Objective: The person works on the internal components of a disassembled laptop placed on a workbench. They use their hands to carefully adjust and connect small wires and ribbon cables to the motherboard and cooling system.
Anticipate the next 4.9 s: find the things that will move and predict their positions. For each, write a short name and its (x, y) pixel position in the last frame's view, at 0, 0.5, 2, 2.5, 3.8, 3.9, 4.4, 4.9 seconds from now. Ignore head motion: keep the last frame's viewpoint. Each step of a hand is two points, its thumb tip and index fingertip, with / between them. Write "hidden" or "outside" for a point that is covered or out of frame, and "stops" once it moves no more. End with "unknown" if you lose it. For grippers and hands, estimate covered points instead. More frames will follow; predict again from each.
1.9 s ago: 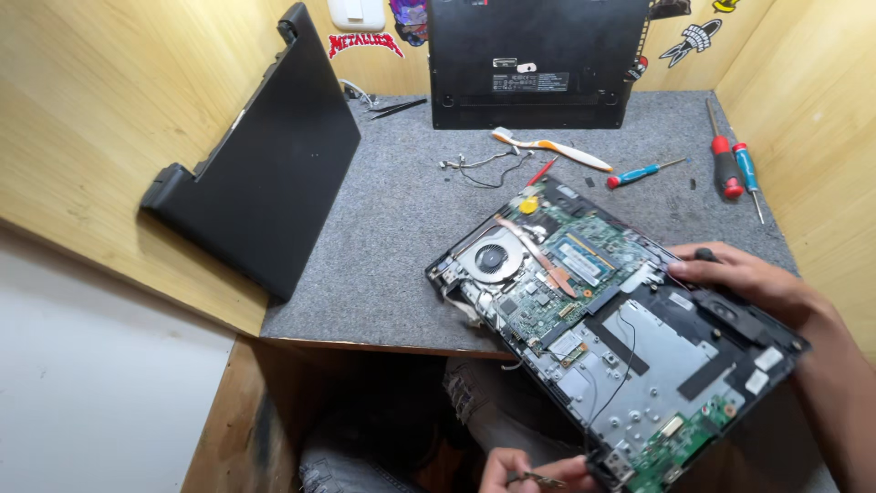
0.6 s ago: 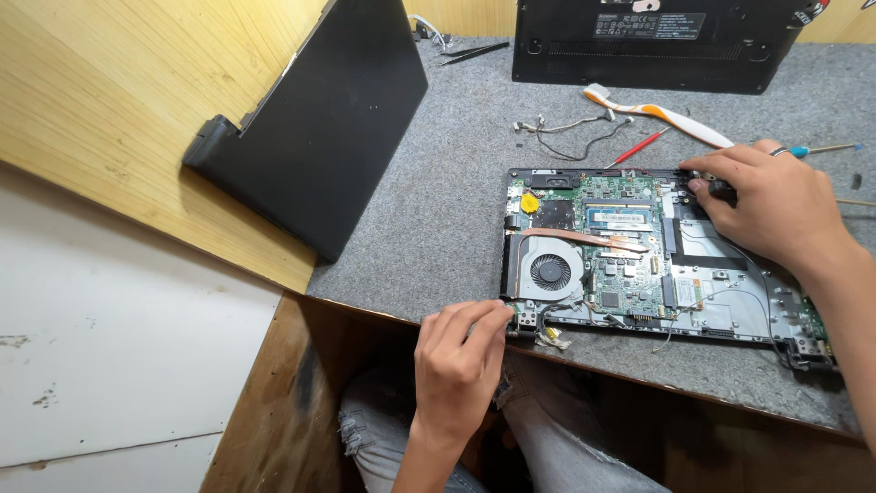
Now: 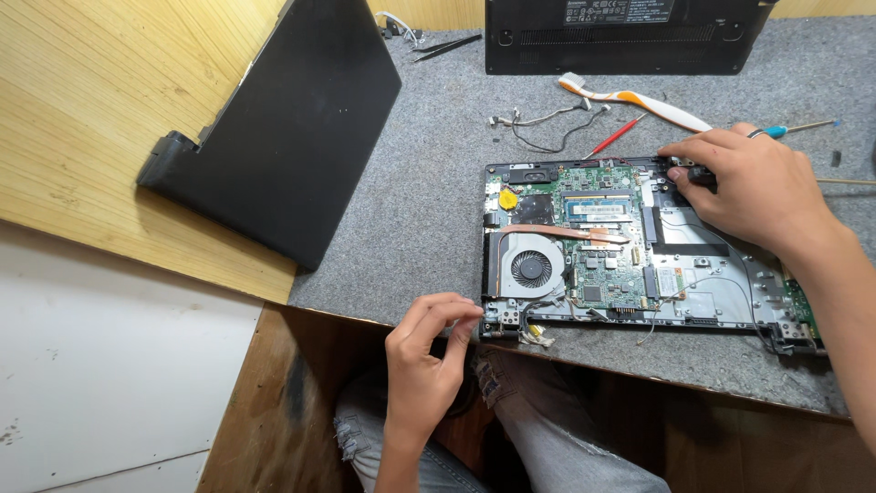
small green circuit board: (483, 319) (484, 316) (488, 311) (485, 308) (507, 338) (505, 333) (494, 314) (502, 311)
left hand: (473, 316)/(480, 314) (475, 308)/(488, 299) (486, 328)/(482, 347) (473, 324)/(472, 329) (495, 331)/(501, 325) (490, 319)/(498, 319) (480, 310)/(489, 313) (495, 322)/(494, 306)

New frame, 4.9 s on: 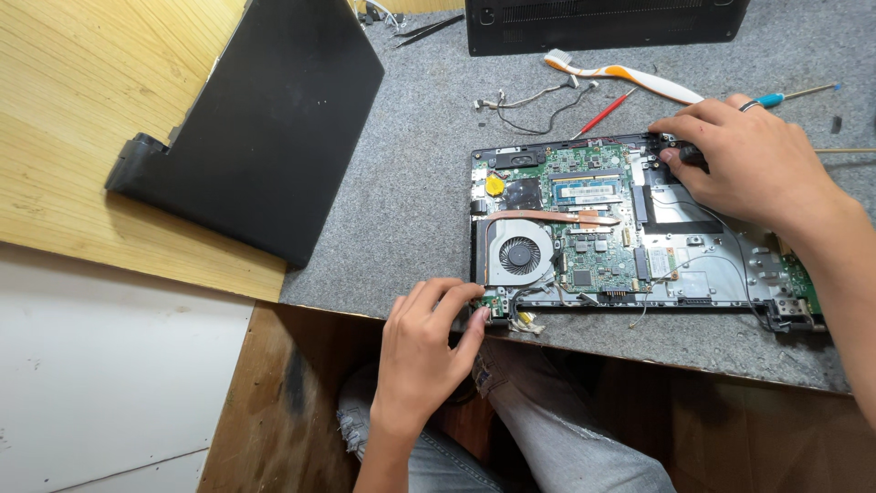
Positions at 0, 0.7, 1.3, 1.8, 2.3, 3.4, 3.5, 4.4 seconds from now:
left hand: (482, 311)/(480, 295) (481, 299)/(484, 293) (484, 307)/(476, 300) (479, 302)/(479, 293) (487, 304)/(477, 295) (465, 297)/(473, 295) (468, 296)/(473, 290) (472, 293)/(486, 285)

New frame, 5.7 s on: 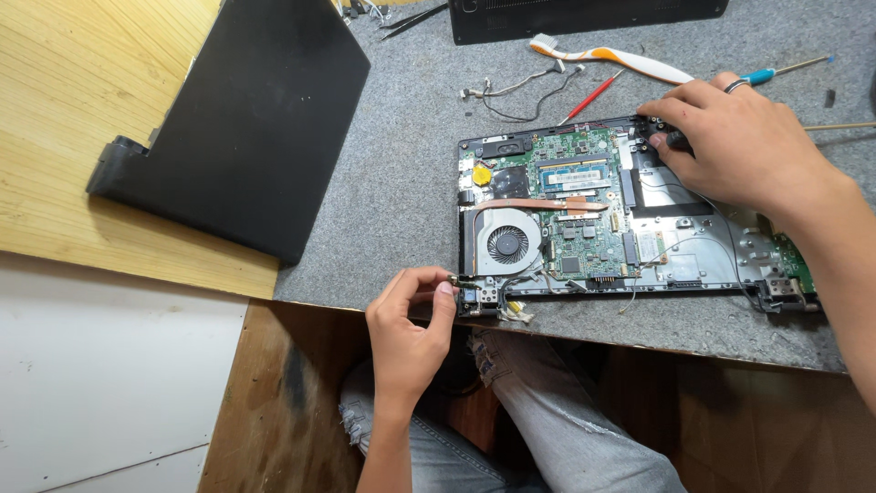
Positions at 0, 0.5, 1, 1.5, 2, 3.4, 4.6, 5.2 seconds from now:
small green circuit board: (463, 285) (470, 291) (474, 292) (475, 289) (467, 285) (485, 287) (485, 285) (475, 277)
left hand: (444, 285)/(452, 284) (452, 301)/(451, 313) (454, 293)/(447, 313) (464, 291)/(458, 282) (454, 291)/(458, 286) (472, 299)/(476, 284) (454, 296)/(488, 278) (464, 279)/(476, 275)

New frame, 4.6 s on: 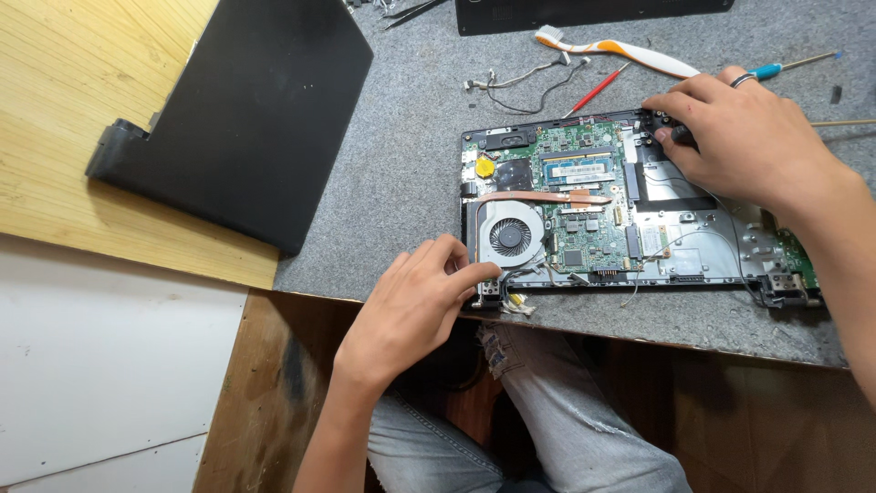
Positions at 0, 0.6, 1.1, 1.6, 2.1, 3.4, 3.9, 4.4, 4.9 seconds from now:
small green circuit board: (490, 278) (481, 270) (497, 279) (481, 280) (485, 280) (469, 277) (466, 148) (490, 131) (484, 123)
long black-handled screwdriver: (682, 134) (682, 135) (681, 137) (683, 136) (683, 138) (689, 122) (693, 121) (688, 117) (684, 117)
left hand: (459, 289)/(493, 272) (470, 272)/(482, 268) (479, 289)/(490, 278) (468, 287)/(468, 272) (481, 289)/(477, 276) (463, 281)/(471, 270) (463, 147)/(465, 137) (480, 131)/(484, 126) (477, 117)/(480, 116)

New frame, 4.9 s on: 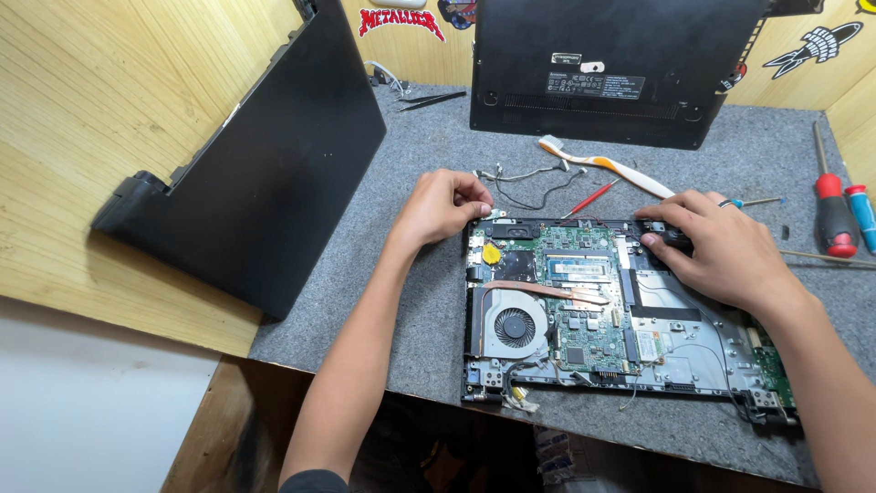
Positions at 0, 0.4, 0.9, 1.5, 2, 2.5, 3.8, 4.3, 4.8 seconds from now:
small green circuit board: (493, 215) (479, 198) (477, 368) (475, 368) (475, 367) (470, 369) (472, 370) (484, 365) (489, 365)
left hand: (487, 209)/(491, 208) (473, 194)/(473, 192) (468, 358)/(478, 359) (460, 353)/(463, 345) (459, 358)/(459, 360) (451, 361)/(451, 376) (463, 360)/(460, 367) (469, 364)/(470, 370) (475, 363)/(468, 366)

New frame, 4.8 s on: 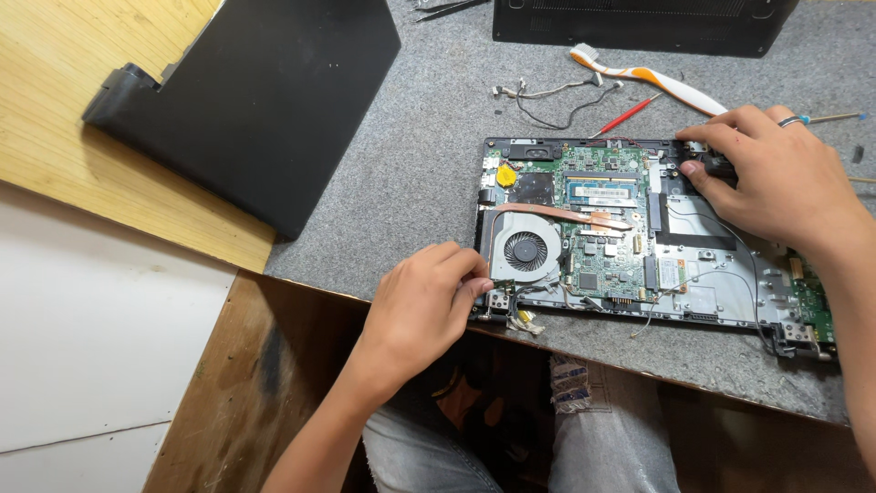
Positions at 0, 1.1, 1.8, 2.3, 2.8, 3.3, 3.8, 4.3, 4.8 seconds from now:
small green circuit board: (497, 285) (510, 280) hidden hidden hidden hidden hidden (500, 267) (483, 295)
left hand: (483, 282)/(476, 286) (494, 265)/(485, 277) (497, 265)/(484, 285) (487, 270)/(508, 271) (500, 260)/(510, 269) (499, 284)/(523, 292) (512, 293)/(521, 278) (482, 272)/(487, 270) (473, 287)/(475, 289)

